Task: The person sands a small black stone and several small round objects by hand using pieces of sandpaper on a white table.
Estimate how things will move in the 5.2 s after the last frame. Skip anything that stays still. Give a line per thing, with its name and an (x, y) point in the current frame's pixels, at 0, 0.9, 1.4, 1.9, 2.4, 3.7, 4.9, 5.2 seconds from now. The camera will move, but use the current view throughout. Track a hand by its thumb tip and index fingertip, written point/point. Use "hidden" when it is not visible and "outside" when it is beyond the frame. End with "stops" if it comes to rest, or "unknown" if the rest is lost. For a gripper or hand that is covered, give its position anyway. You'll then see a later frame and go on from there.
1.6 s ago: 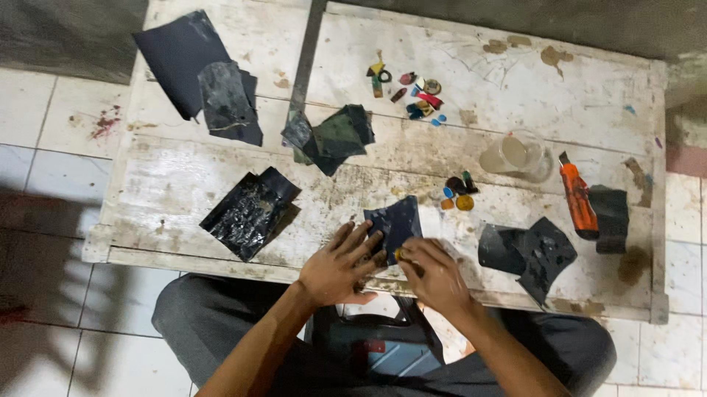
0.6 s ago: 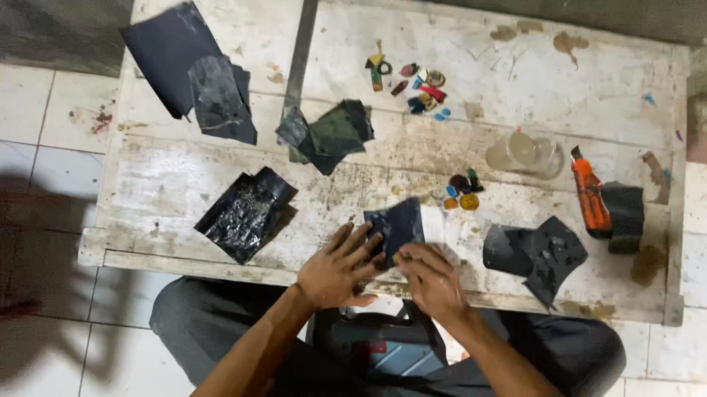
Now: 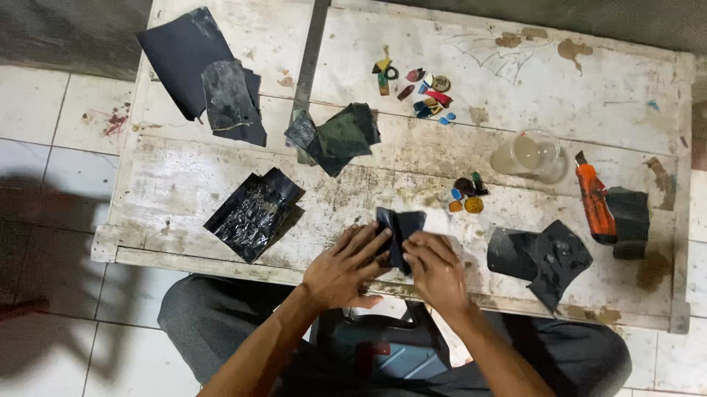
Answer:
small dark blue-black sandpaper piece: (400, 234) (389, 222) (389, 222) (388, 227) (380, 209) (387, 241) (388, 239) (395, 237)
left hand: (386, 299)/(394, 256) (383, 299)/(397, 250) (381, 304)/(401, 262) (361, 299)/(400, 266) (357, 297)/(398, 264) (368, 297)/(393, 276) (368, 298)/(382, 281) (367, 299)/(382, 281)
right hand: (405, 250)/(403, 248) (394, 206)/(395, 204) (399, 212)/(397, 217) (389, 206)/(391, 207) (387, 223)/(390, 223) (391, 227)/(393, 223) (391, 231)/(391, 230) (392, 268)/(394, 267)

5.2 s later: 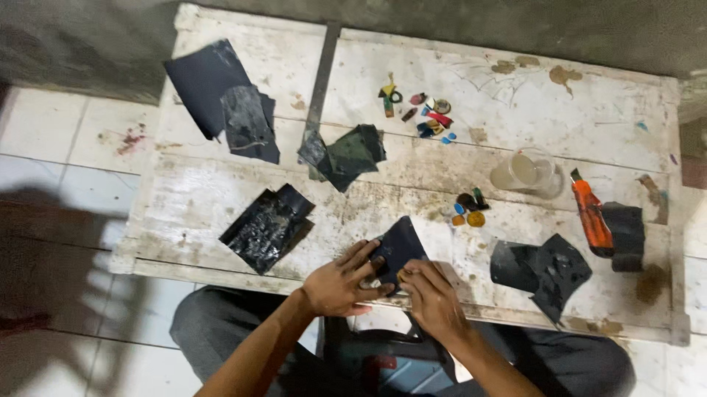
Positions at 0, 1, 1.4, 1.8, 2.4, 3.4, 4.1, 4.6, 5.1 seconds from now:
right hand: (399, 279)/(400, 279) (402, 275)/(398, 272) (399, 278)/(397, 275) (411, 274)/(399, 275) (399, 275)/(401, 278) (397, 270)/(397, 258) (400, 253)/(405, 246) (398, 252)/(397, 252) (398, 276)/(390, 274)

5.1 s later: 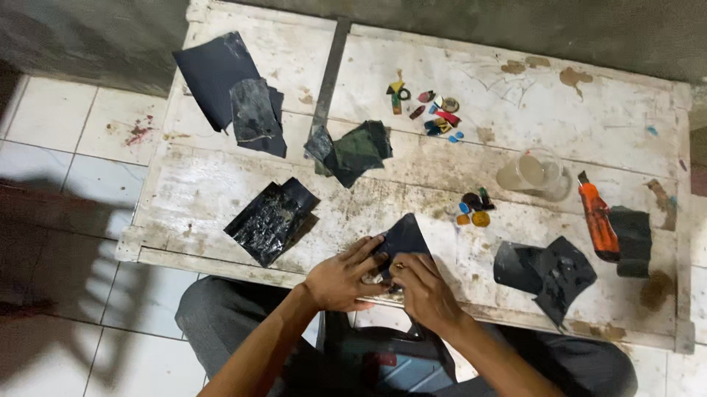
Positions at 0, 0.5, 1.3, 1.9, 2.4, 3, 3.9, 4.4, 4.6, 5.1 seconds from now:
right hand: (400, 274)/(392, 272) (397, 284)/(398, 279) (413, 241)/(410, 245) (396, 281)/(398, 283) (397, 275)/(398, 271) (401, 274)/(401, 272) (402, 275)/(398, 272) (403, 279)/(398, 274) (404, 257)/(400, 252) (401, 254)/(404, 243)

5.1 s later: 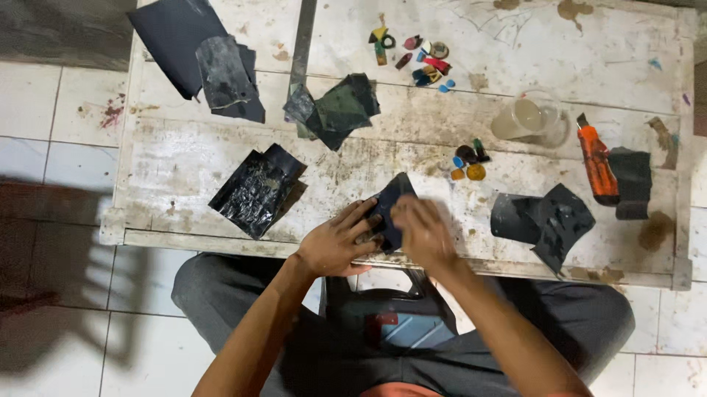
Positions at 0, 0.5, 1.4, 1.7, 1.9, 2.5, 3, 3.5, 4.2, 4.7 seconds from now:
round amber stone: hidden hidden hidden (404, 226) (403, 216) (401, 184) hidden hidden hidden hidden
right hand: (396, 216)/(398, 205) (396, 209)/(395, 210) (399, 222)/(401, 209) (396, 237)/(399, 235) (404, 214)/(405, 213) (396, 186)/(401, 188) (397, 187)/(401, 190) (405, 207)/(400, 195) (395, 230)/(393, 234) (393, 213)/(396, 223)

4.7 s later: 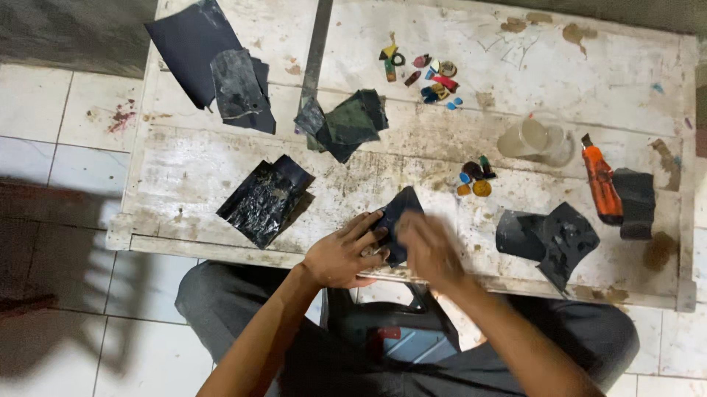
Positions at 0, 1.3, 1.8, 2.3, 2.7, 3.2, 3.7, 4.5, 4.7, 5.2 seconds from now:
round amber stone: hidden hidden hidden hidden hidden (411, 201) (414, 204) (437, 210) (431, 217) (416, 235)
right hand: (400, 228)/(402, 237) (402, 251)/(401, 261) (404, 253)/(405, 256) (403, 248)/(403, 254) (401, 208)/(404, 211) (406, 208)/(409, 202) (406, 212)/(414, 213) (449, 212)/(430, 194) (448, 219)/(429, 198) (417, 239)/(416, 227)

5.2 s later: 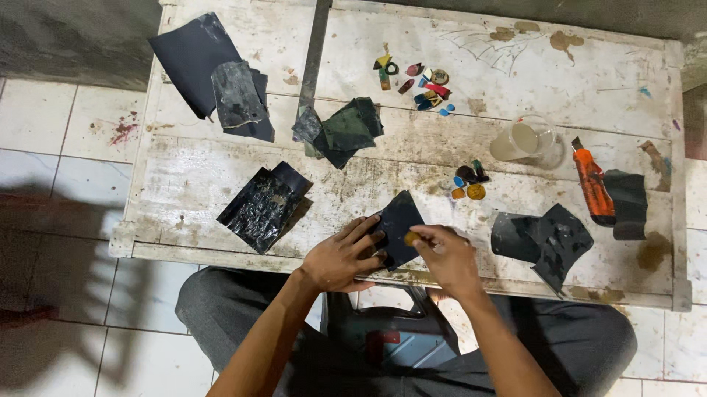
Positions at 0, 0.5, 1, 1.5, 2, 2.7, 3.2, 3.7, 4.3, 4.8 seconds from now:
round amber stone: (412, 238) (409, 225) (405, 230) (407, 227) (406, 222) (406, 216) (407, 207) (406, 212) (405, 218) (394, 211)
left hand: (377, 283)/(378, 260) (376, 283)/(380, 260) (375, 283)/(381, 260) (374, 282)/(381, 261) (376, 286)/(379, 262) (547, 381)/(538, 373) unknown
right hand: (413, 243)/(412, 230) (404, 231)/(408, 231) (401, 238)/(406, 240) (404, 232)/(411, 236) (402, 226)/(405, 231) (416, 230)/(401, 234) (396, 214)/(401, 221) (430, 230)/(416, 209) (397, 223)/(402, 229) (386, 219)/(392, 224)

